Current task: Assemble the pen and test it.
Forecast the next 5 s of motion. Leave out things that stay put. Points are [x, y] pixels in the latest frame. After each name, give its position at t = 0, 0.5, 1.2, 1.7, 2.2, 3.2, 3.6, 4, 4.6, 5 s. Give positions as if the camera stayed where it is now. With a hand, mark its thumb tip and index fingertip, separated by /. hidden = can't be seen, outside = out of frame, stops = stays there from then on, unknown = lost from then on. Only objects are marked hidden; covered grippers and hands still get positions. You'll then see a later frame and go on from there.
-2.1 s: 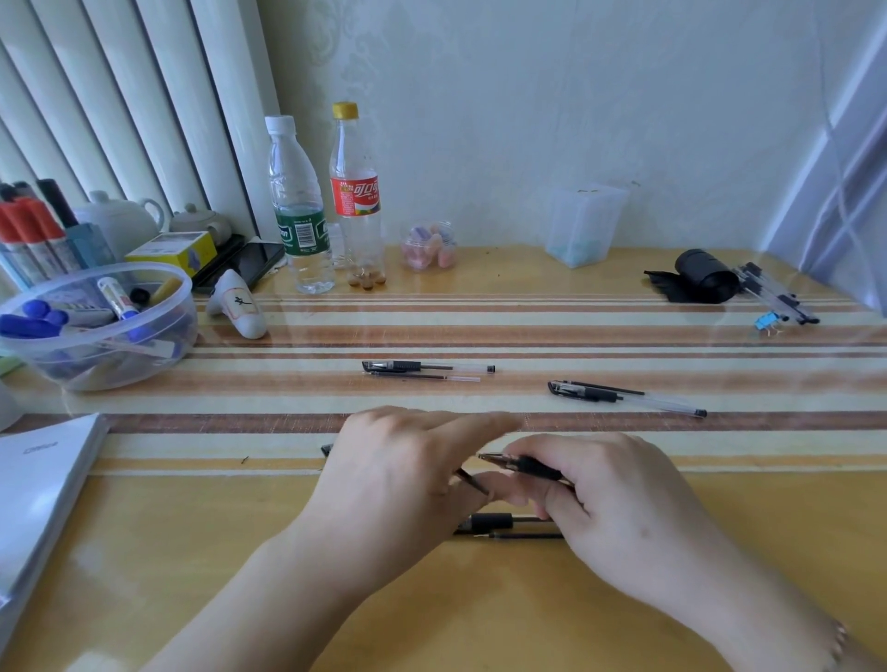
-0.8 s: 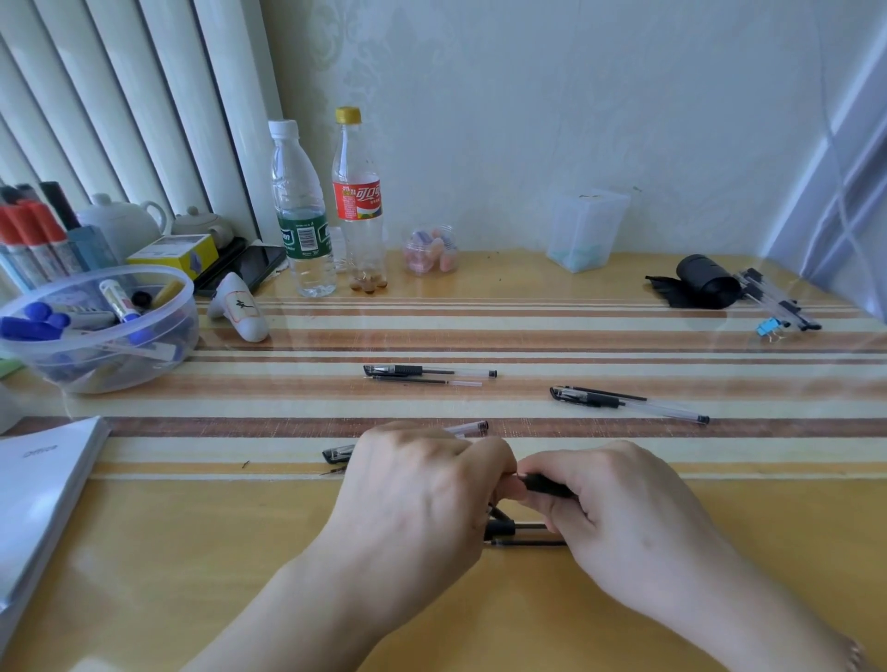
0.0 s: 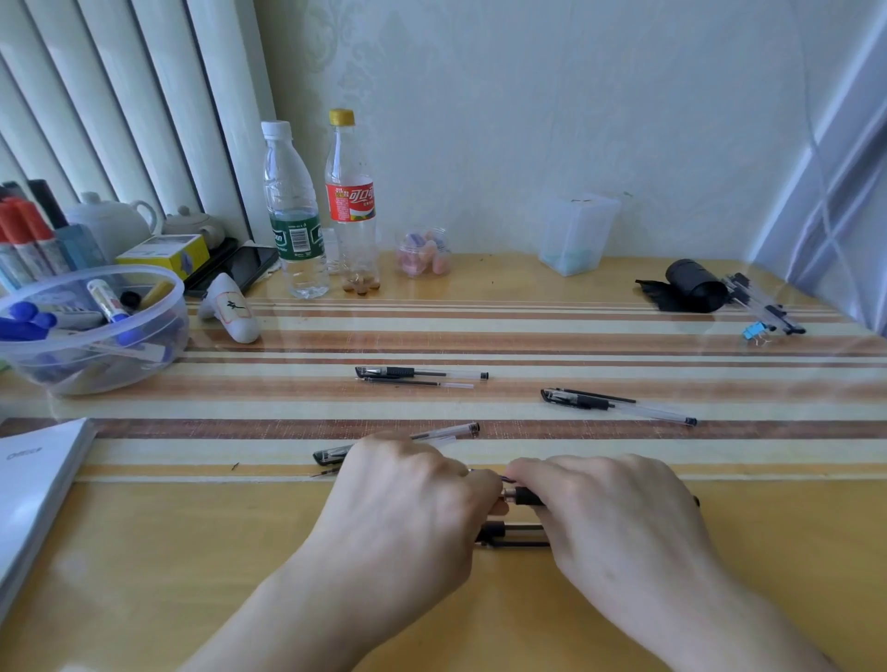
clear gel pen with black grip: [529, 496] [656, 437] [598, 450] [601, 446] [555, 464] [541, 443] stops
clear gel pen with black grip: [423, 436] [423, 436] [423, 436] [423, 436] [423, 436] [425, 401] [493, 449] [515, 430] stops
thin black ink refill: hidden [605, 442] [577, 477] stops
thin black ink refill: [327, 472] [327, 472] [327, 472] [327, 472] [327, 472] [389, 440] [359, 390] stops
left hand: [452, 505]/[450, 535] [451, 442]/[472, 422] [499, 451]/[512, 436] [504, 450]/[516, 439] [501, 465]/[522, 449] [379, 398]/[385, 401] [473, 452]/[460, 466] [450, 418]/[441, 430] [455, 409]/[412, 459] [441, 400]/[411, 452]
right hand: [570, 536]/[536, 520] [604, 449]/[610, 451] [563, 452]/[530, 443] [567, 454]/[533, 436] [542, 478]/[511, 391] [557, 410]/[547, 374] [527, 440]/[512, 448] [565, 424]/[545, 447] [559, 414]/[549, 420] [529, 453]/[558, 432]

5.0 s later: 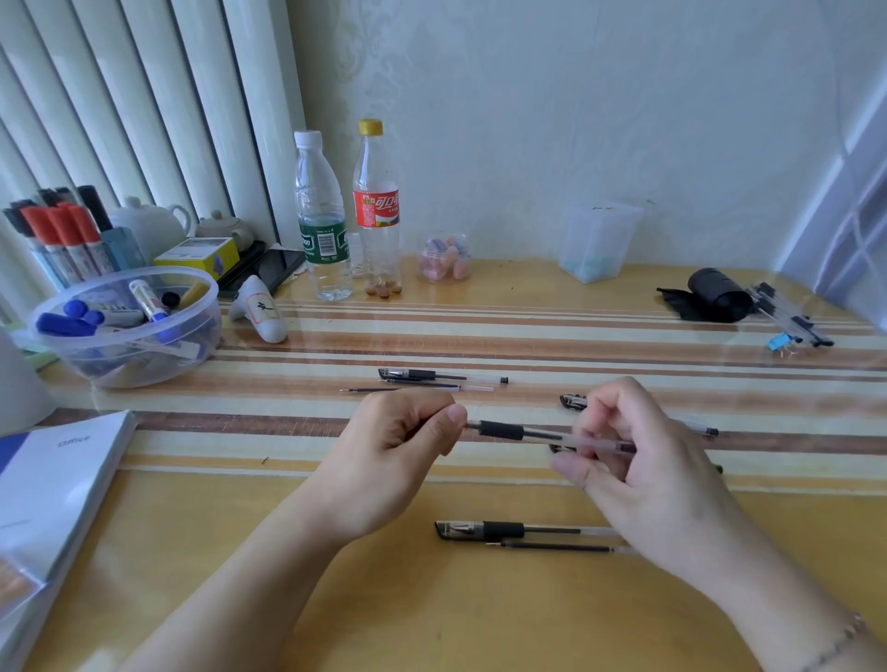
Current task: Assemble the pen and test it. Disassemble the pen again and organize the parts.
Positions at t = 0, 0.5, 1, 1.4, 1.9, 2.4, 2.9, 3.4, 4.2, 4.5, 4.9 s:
clear gel pen with black grip: [543, 436] [631, 409] [594, 440] [510, 473] [527, 450] [573, 418] [572, 418] [563, 419] [549, 442] [539, 444] [534, 453]
thin black ink refill: [395, 389] [395, 389] [395, 389] [398, 394] [401, 397] [459, 392] [456, 398] [492, 387] hidden hidden hidden
thin black ink refill: hidden [457, 396] [522, 436] [445, 471] [440, 515] stops
left hand: [467, 404]/[435, 453] [396, 377]/[398, 410] [395, 368]/[405, 381] [359, 384]/[364, 380] [355, 384]/[369, 389] [394, 380]/[405, 380] [395, 387]/[405, 388] [432, 366]/[436, 360] [493, 427]/[485, 413] [498, 440]/[493, 427] [492, 443]/[488, 426]
right hand: [551, 458]/[579, 438] [639, 413]/[632, 412] [563, 442]/[583, 464] [518, 456]/[522, 485] [493, 456]/[493, 443] [559, 422]/[543, 404] [557, 425]/[545, 410] [555, 425]/[540, 414] [530, 447]/[522, 432] [532, 441]/[518, 433] [532, 449]/[550, 479]

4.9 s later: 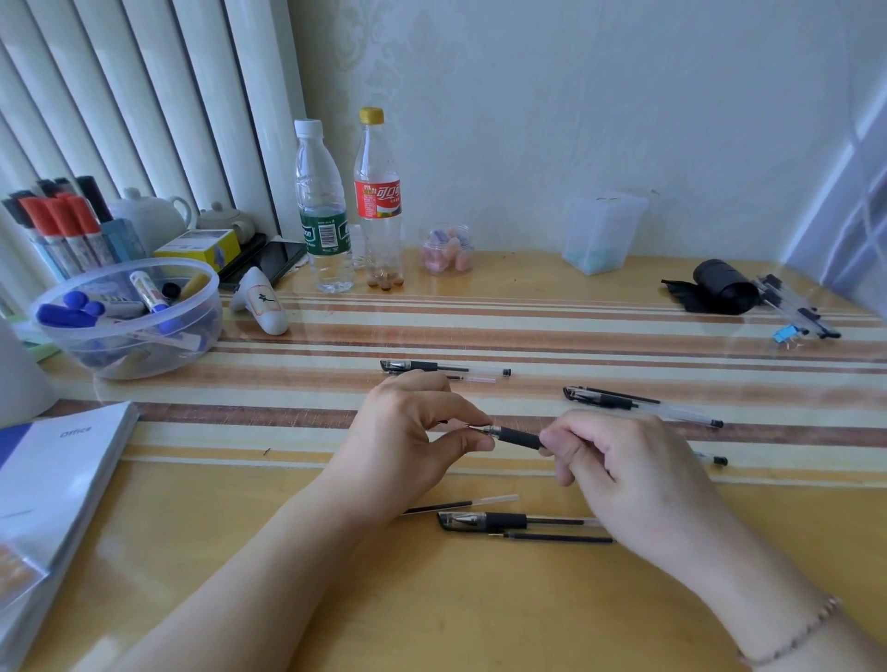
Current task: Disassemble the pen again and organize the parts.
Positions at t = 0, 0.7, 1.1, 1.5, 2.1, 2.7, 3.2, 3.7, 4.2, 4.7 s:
clear gel pen with black grip: [538, 443] [553, 445] [533, 455] [543, 419] [526, 439] [508, 423] [430, 460] [401, 448] [441, 444] [425, 431]
thin black ink refill: [446, 506] [446, 506] [446, 506] [446, 506] [446, 506] [446, 506] [446, 506] [407, 456] [439, 461] [420, 459]
left hand: [494, 434]/[490, 417] [494, 433]/[488, 421] [494, 425]/[484, 435] [430, 414]/[472, 375] [487, 441]/[503, 410] [447, 406]/[470, 410] [445, 514]/[442, 453] [427, 460]/[430, 436] [449, 432]/[437, 425] [565, 413]/[534, 340]
right hand: [535, 440]/[554, 470] [523, 459]/[541, 450] [555, 449]/[565, 496] [561, 431]/[543, 424] [540, 441]/[526, 434] [520, 458]/[510, 388] [626, 376]/[629, 345] [841, 291]/[875, 274] [651, 411]/[657, 410] [665, 401]/[643, 400]

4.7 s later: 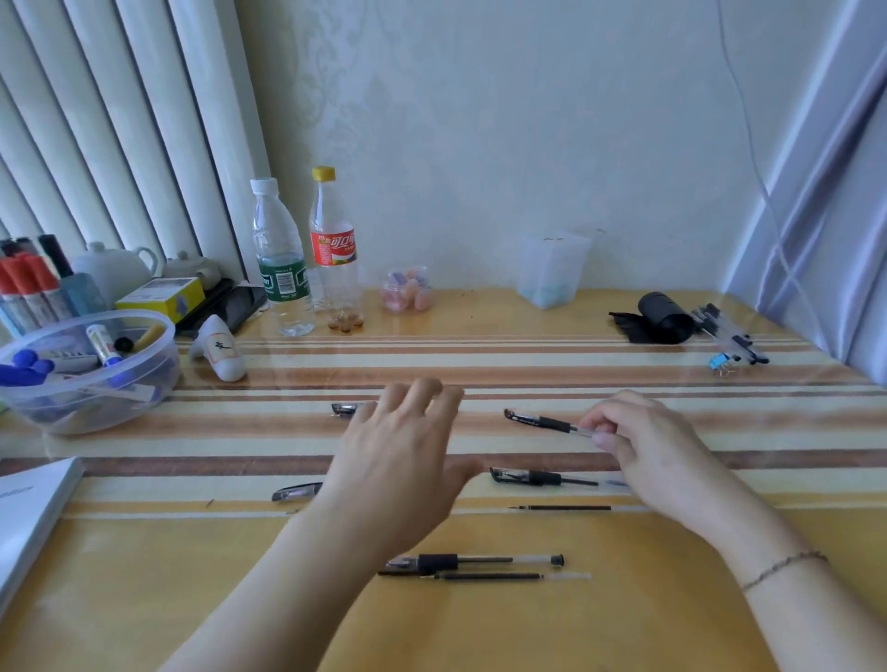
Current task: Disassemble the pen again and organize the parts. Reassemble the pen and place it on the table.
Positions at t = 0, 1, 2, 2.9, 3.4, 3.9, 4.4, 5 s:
clear gel pen with black grip: [575, 430] [515, 458] [524, 454] [659, 398] [638, 419] [604, 414] [565, 423] [566, 416]
thin black ink refill: [330, 511] [310, 506] stops
thin black ink refill: [534, 432] [534, 432] [534, 432] [534, 432] [556, 417] [521, 432] [483, 421] [487, 427]
thin black ink refill: hidden hidden hidden [589, 394] [598, 411] [583, 410] [561, 408] [561, 408]
left hand: [489, 452]/[464, 382] [502, 459]/[486, 466] [459, 426]/[449, 462] [431, 401]/[434, 427] [449, 428]/[446, 445] [458, 427]/[456, 423] [443, 430]/[448, 421] [444, 432]/[449, 424]
right hand: [595, 434]/[576, 434] [532, 452]/[518, 464] [519, 460]/[515, 437] [634, 400]/[631, 399] [611, 421]/[613, 423] [587, 426]/[591, 413] [567, 427]/[570, 431] [578, 415]/[573, 425]

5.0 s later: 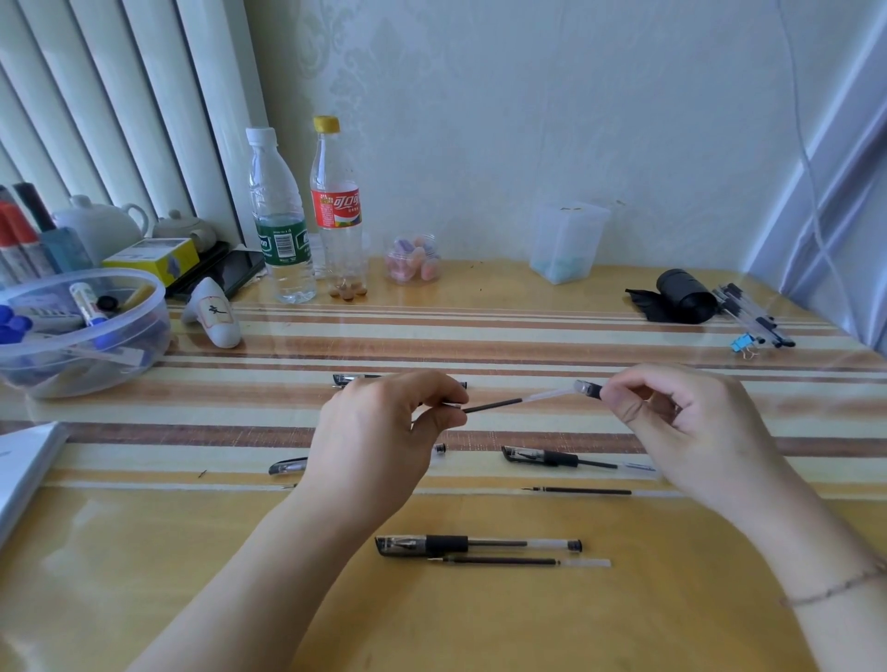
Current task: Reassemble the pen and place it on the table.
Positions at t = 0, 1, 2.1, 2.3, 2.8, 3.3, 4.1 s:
clear gel pen with black grip: [599, 392] [569, 414] [563, 438] [558, 441] [541, 441] [548, 447] [543, 437]
left hand: [456, 407]/[462, 399] [455, 370]/[455, 366] [508, 435]/[502, 428] [505, 436]/[505, 423] [493, 439]/[497, 399] [501, 445]/[498, 427] [504, 440]/[497, 444]
right hand: [608, 393]/[599, 404] [565, 417]/[564, 426] [536, 448]/[535, 436] [535, 459]/[526, 431] [537, 444]/[547, 454] [533, 459]/[544, 454] [551, 434]/[547, 454]

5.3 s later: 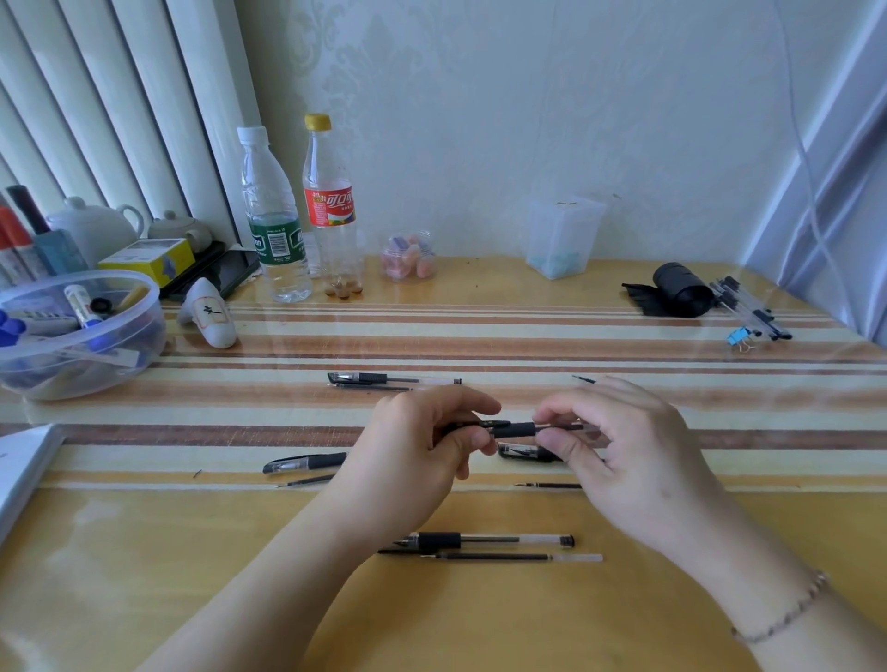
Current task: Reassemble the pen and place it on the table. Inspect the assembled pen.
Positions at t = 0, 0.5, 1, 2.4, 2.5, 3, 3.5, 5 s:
clear gel pen with black grip: [535, 428] [536, 424] [624, 399] [653, 406] stops
clear gel pen with black grip: [394, 380] [394, 380] [394, 380] [375, 376] [378, 372] [415, 402] [464, 392] [459, 408]
left hand: [474, 426]/[500, 408] [483, 425]/[501, 401] [451, 403]/[448, 384] [283, 348]/[311, 333] [289, 345]/[308, 330] [432, 403]/[409, 420] [433, 387]/[433, 371] [413, 394]/[398, 432]
right hand: [538, 435]/[536, 425] [537, 429]/[535, 424] [621, 400]/[623, 406] [440, 368]/[440, 378] [448, 362]/[444, 367] [467, 403]/[458, 390] [508, 391]/[497, 409] [478, 420]/[488, 408]

